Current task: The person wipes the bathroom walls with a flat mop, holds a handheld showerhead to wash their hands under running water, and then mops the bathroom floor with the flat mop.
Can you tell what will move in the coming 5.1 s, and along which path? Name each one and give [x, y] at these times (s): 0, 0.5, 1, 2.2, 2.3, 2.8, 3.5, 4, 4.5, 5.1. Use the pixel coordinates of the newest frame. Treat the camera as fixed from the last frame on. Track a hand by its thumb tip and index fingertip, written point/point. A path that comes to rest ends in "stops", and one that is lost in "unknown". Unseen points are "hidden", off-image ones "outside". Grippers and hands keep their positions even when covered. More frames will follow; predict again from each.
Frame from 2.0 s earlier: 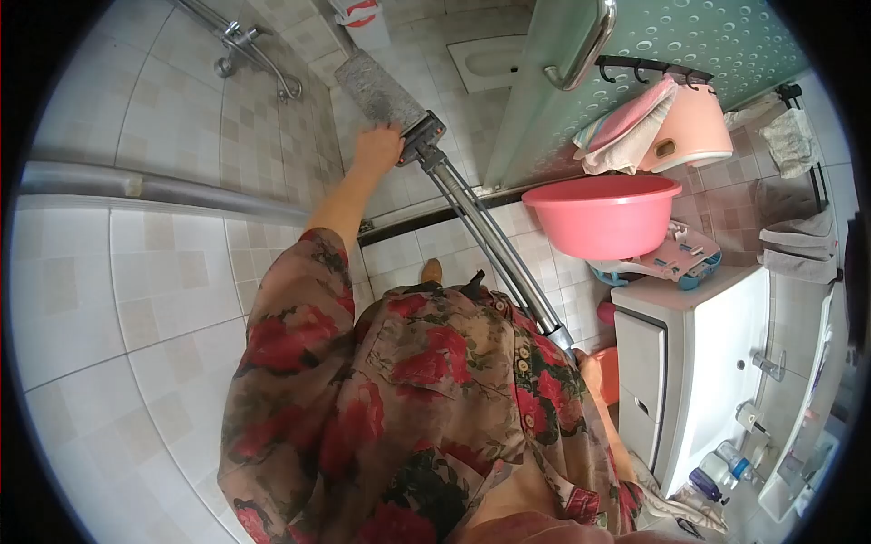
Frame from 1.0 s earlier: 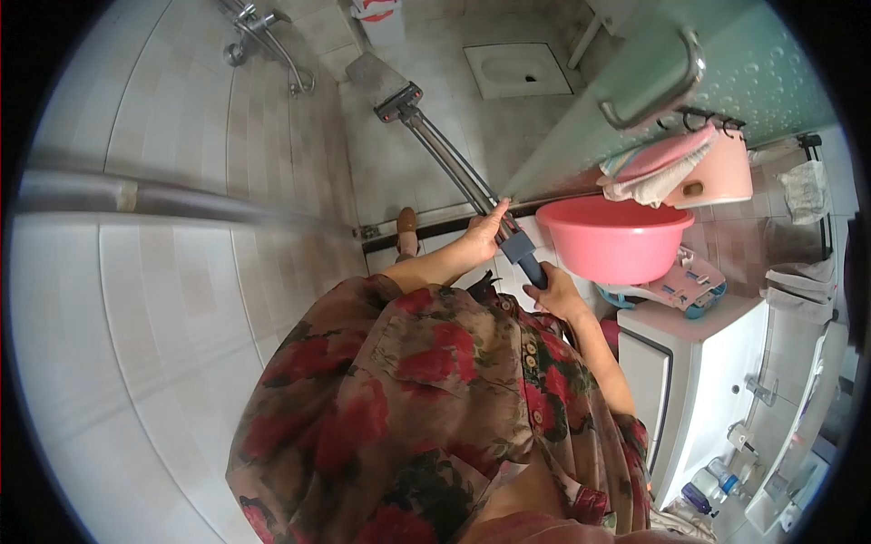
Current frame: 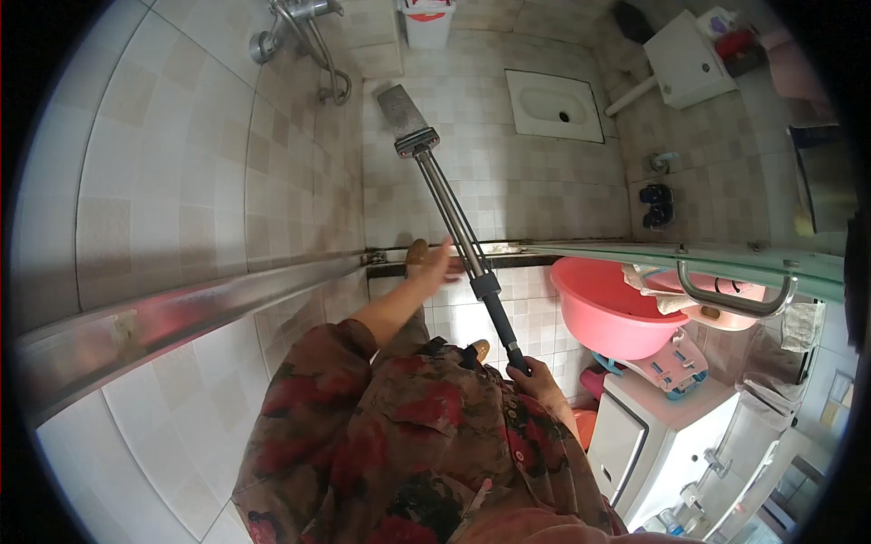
flat mop with long metal handle: [482, 279] [449, 212] [435, 158] [418, 160] [425, 171] [467, 245] [470, 266] [467, 260] [468, 264] [471, 254]
left hand: [448, 237]/[457, 252] [342, 131]/[329, 118] [333, 92]/[334, 87] [342, 128]/[332, 118] [365, 163]/[350, 157] [438, 215]/[462, 228] [437, 209]/[454, 219] [437, 207]/[450, 217] [441, 212]/[451, 218] [457, 214]/[458, 219]
right hand: [509, 371]/[514, 371] [476, 284]/[480, 297] [453, 210]/[461, 222] [440, 214]/[451, 220] [447, 227]/[458, 235] [496, 304]/[492, 286] [507, 353]/[506, 318] [506, 347]/[504, 310] [504, 353]/[504, 307] [507, 334]/[509, 299]

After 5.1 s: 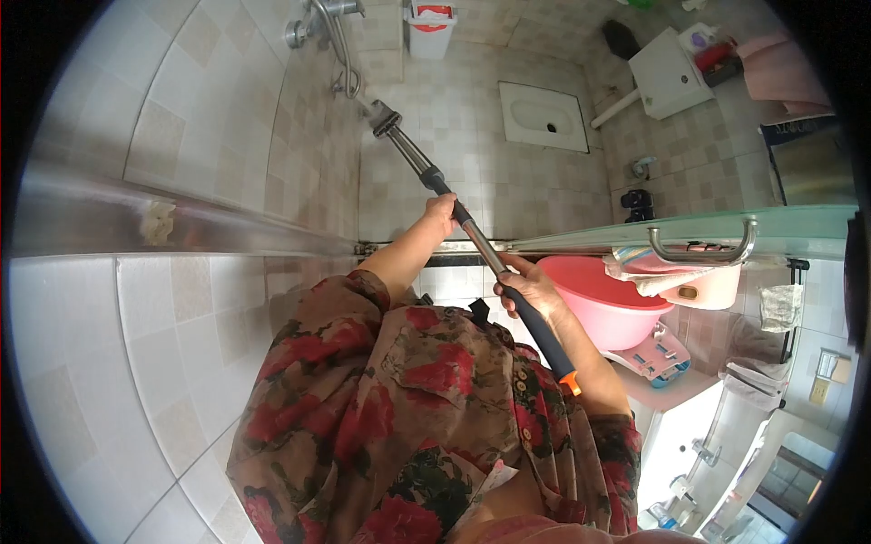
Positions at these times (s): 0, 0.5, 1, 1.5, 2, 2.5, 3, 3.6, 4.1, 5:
flat mop with long metal handle: [467, 222] [458, 218] [450, 210] [453, 211] [461, 209] [456, 217] [458, 220] [472, 225] [441, 177] [451, 175]
left hand: [454, 193]/[454, 198] [447, 188]/[446, 193] [440, 180]/[438, 186] [441, 180]/[440, 186] [439, 176]/[444, 184] [435, 180]/[446, 188] [440, 182]/[449, 190] [469, 202]/[464, 213] [367, 146]/[356, 147] [371, 124]/[360, 107]
right hand: [500, 279]/[501, 256] [489, 262]/[482, 247] [478, 251]/[473, 239] [481, 250]/[474, 238] [484, 262]/[488, 233] [486, 272]/[483, 239] [493, 269]/[488, 240] [503, 271]/[490, 266] [479, 246]/[489, 237] [486, 233]/[490, 239]

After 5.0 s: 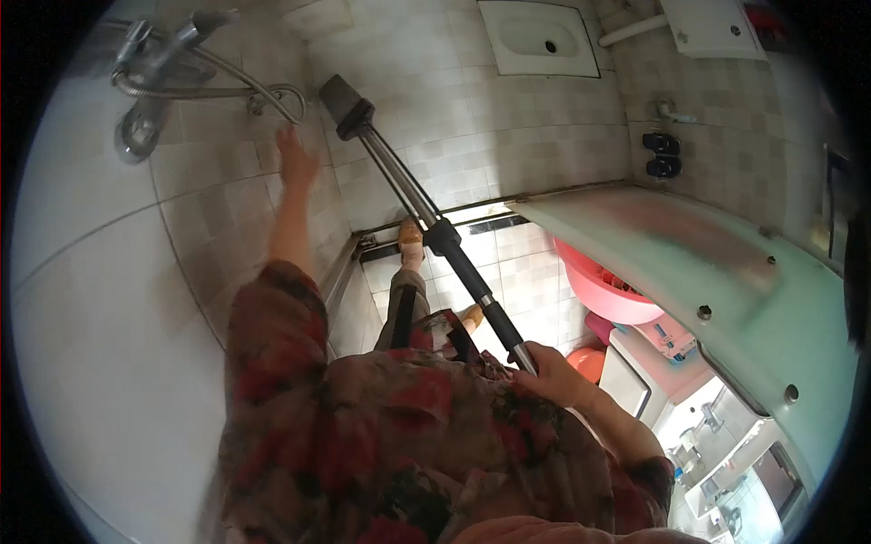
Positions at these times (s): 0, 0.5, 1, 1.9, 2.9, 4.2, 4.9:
flat mop with long metal handle: [456, 258] [511, 343] [568, 414] [577, 402] [576, 411] [552, 431] [572, 461]
left hand: [318, 145]/[294, 126] [495, 281]/[496, 286] [541, 310]/[535, 315] [559, 305]/[551, 311] [561, 320]/[537, 317] [528, 396]/[536, 376] [544, 372]/[559, 364]
right hand: [514, 373]/[517, 361] [527, 376]/[534, 372] [571, 452]/[575, 447] [573, 450]/[577, 447] [574, 470]/[587, 448] [571, 513]/[576, 501] [615, 503]/[634, 491]

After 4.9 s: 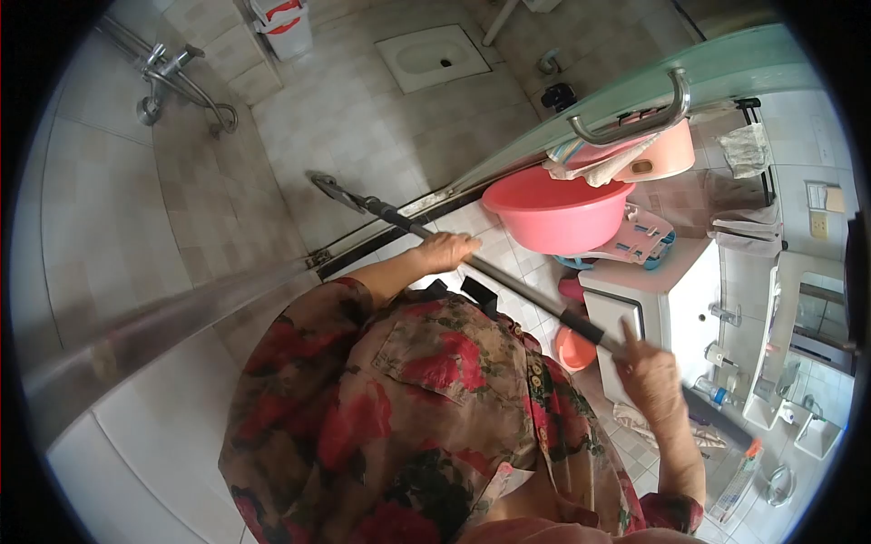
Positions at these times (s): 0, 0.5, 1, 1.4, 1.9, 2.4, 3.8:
flat mop with long metal handle: [493, 271] [569, 257] [682, 379] [686, 271] [666, 215] [675, 218] [675, 218]
left hand: [467, 255]/[480, 244] [537, 241]/[554, 231] [608, 334]/[638, 313] [443, 255]/[422, 215] [266, 264]/[233, 244] [97, 322]/[70, 318] [68, 165]/[76, 133]
right hand: [620, 362]/[629, 324] [722, 421]/[723, 392] [697, 354]/[693, 320] [657, 235]/[651, 241] [646, 183]/[645, 196] [528, 182]/[532, 165] unknown

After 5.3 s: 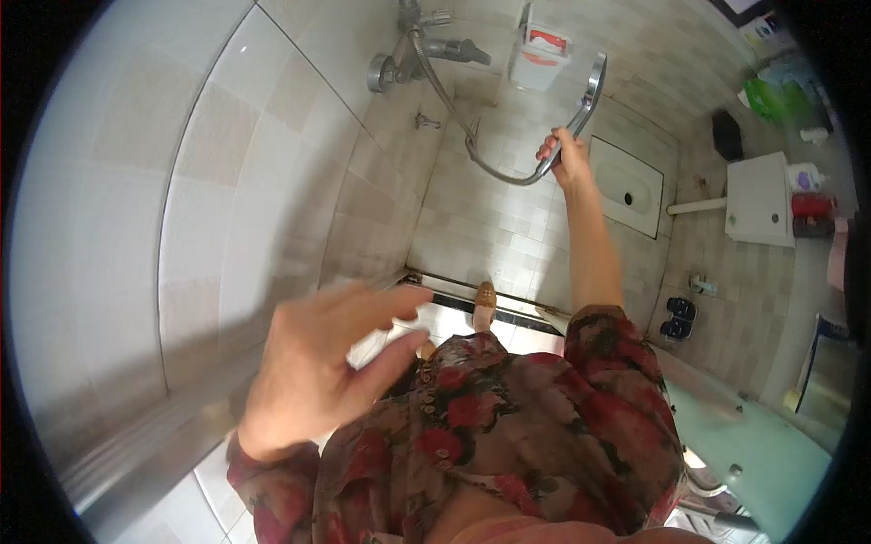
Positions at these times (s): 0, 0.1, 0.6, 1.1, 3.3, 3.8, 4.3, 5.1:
chrome handheld showerhead: [585, 109] [606, 146] [601, 300] [544, 301] hidden [419, 350] [469, 350] [502, 342]
left hand: [414, 334]/[418, 295] [409, 320]/[406, 285] [302, 385]/[276, 372] [277, 417]/[246, 420] unknown
right hand: [554, 131]/[554, 135] [567, 169]/[569, 173] [563, 319]/[562, 320] [523, 340]/[530, 340] unknown

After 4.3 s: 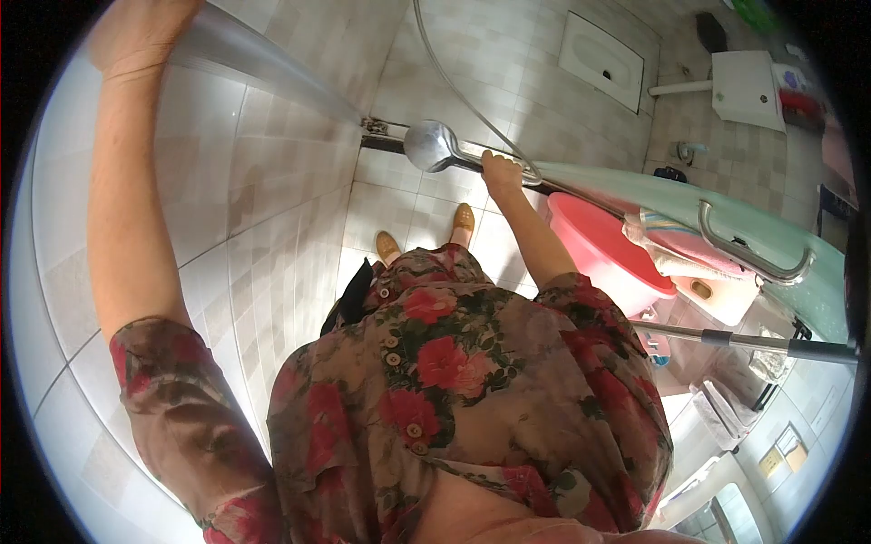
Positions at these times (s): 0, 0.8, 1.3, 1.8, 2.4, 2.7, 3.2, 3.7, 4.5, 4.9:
chrome handheld showerhead: [446, 151] [486, 143] [491, 137] [509, 120] [527, 100] [549, 90] [659, 113] [682, 143] [766, 164] [771, 100]
right hand: [487, 170]/[490, 162] [524, 163]/[526, 161] [528, 158]/[530, 157] [535, 154]/[546, 147] [547, 137]/[559, 130] [560, 127]/[573, 124] [628, 120]/[628, 132] [650, 128]/[639, 134] [746, 131]/[725, 129] [746, 75]/[734, 83]

